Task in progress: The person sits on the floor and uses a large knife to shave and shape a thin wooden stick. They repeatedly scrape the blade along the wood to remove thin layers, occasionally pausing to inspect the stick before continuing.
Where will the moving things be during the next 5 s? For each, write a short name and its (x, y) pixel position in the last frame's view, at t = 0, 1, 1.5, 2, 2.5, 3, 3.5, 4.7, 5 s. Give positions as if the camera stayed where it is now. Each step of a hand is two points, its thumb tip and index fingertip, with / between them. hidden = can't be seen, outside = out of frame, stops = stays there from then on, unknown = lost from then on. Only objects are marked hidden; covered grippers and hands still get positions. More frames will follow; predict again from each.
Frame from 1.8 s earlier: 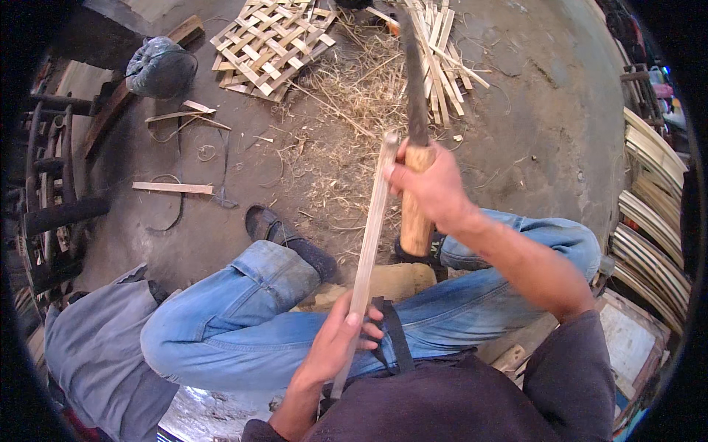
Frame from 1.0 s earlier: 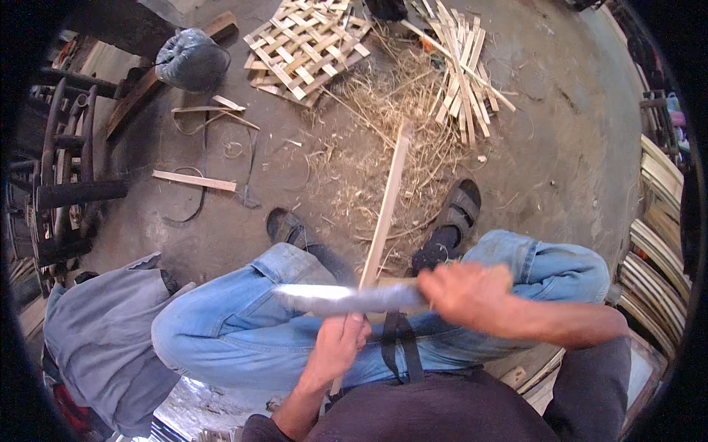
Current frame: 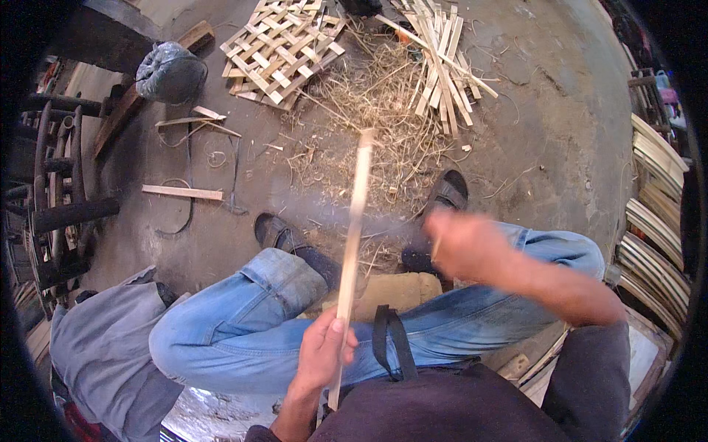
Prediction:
large knife with wooden handle: (387, 227) (446, 158) (365, 196) (388, 258) (390, 231) (389, 258) (360, 207) (363, 233) (376, 229)
thin flat wooden stick: (350, 269) (365, 279) (364, 303) (342, 286) (347, 286) (348, 288) (348, 278) (357, 302) (366, 300)
left hand: (338, 320)/(355, 313) (345, 347)/(363, 338) (363, 312)/(378, 314) (350, 315)/(352, 310) (353, 313)/(357, 308) (351, 309)/(361, 301) (346, 294)/(367, 302) (366, 268)/(382, 288) (379, 266)/(388, 291)
right hand: (441, 240)/(440, 233) (427, 179)/(443, 171) (397, 246)/(405, 205) (442, 261)/(444, 255) (441, 237)/(441, 230) (429, 242)/(431, 236) (409, 224)/(410, 215) (419, 236)/(419, 222) (433, 211)/(431, 204)

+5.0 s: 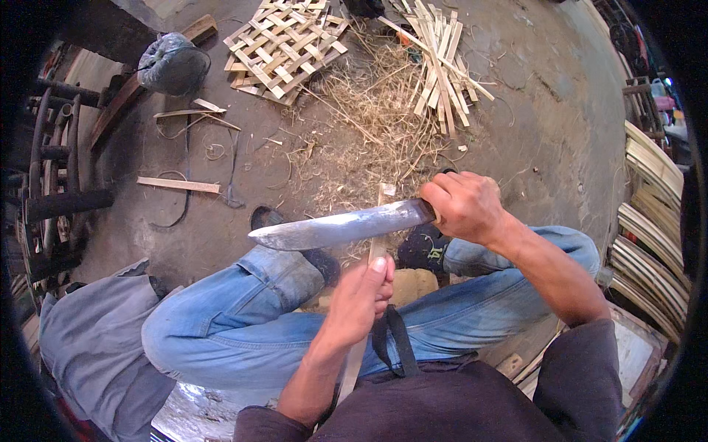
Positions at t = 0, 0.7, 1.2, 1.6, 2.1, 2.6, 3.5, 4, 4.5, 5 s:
large knife with wooden handle: (376, 221) (377, 201) (378, 192) (381, 184) (435, 126) (411, 141) (452, 115) (386, 153) (392, 203) (389, 162)
left hand: (381, 255)/(389, 281) (365, 267)/(381, 287) (372, 259)/(380, 280) (379, 254)/(383, 276) (385, 258)/(387, 281) (384, 262)/(384, 287) (379, 275)/(388, 295) (382, 220)/(400, 240) (401, 224)/(404, 246) (390, 238)/(403, 259)
right hand: (433, 204)/(431, 197) (425, 199)/(428, 191) (429, 204)/(431, 200) (431, 203)/(433, 198) (463, 173)/(464, 166) (452, 188)/(451, 178) (431, 175)/(441, 167) (418, 200)/(428, 177) (451, 184)/(444, 177) (443, 182)/(441, 176)

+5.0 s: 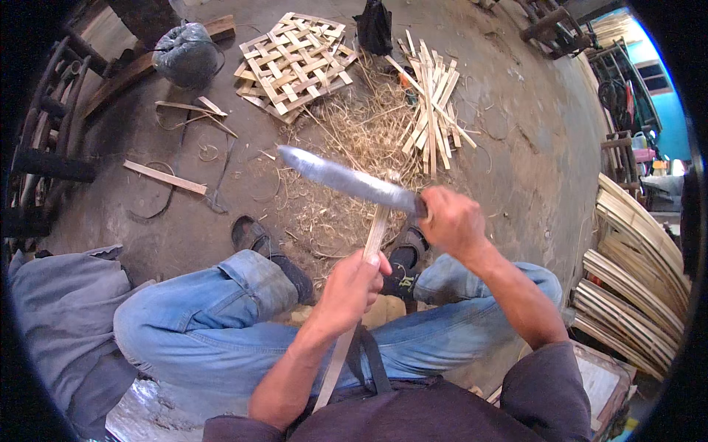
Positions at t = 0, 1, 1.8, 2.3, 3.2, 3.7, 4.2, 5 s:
large knife with wooden handle: (379, 191) (387, 194) (457, 159) (393, 181) (380, 213) (375, 216) (396, 208) (427, 180)
left hand: (376, 257)/(385, 277) (382, 245)/(383, 261) (393, 255)/(389, 275) (384, 238)/(394, 256) (387, 246)/(397, 259) (378, 252)/(387, 267) (388, 265)/(389, 285) (385, 245)/(397, 261)
right hand: (425, 214)/(425, 208) (420, 212)/(422, 206) (447, 178)/(451, 171) (414, 218)/(424, 205) (421, 214)/(423, 205) (422, 218)/(422, 210) (439, 219)/(441, 207) (410, 207)/(419, 192)

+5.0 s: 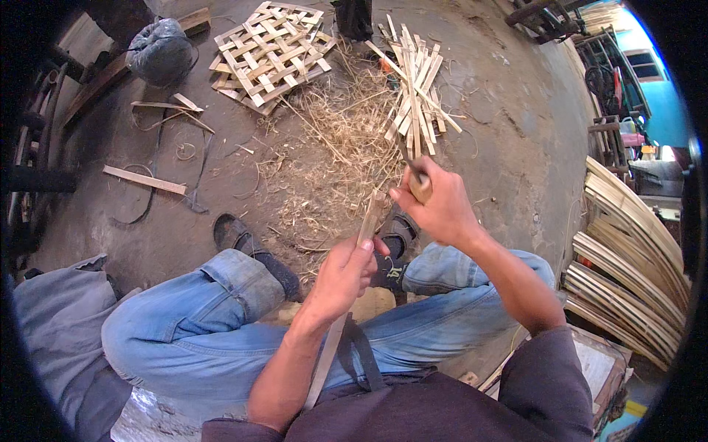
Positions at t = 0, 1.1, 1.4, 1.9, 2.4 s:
large knife with wooden handle: (413, 169) (359, 212) (349, 224) (527, 137) (359, 237)
thin flat wooden stick: (345, 298) (332, 308) (334, 305) (317, 323) (331, 307)
left hand: (370, 239)/(384, 255) (358, 254)/(362, 274) (354, 257)/(362, 275) (338, 281)/(345, 302) (348, 259)/(355, 280)
right hand: (396, 197)/(405, 182) (413, 232)/(418, 217) (405, 231)/(405, 221) (505, 157)/(509, 150) (409, 232)/(411, 227)

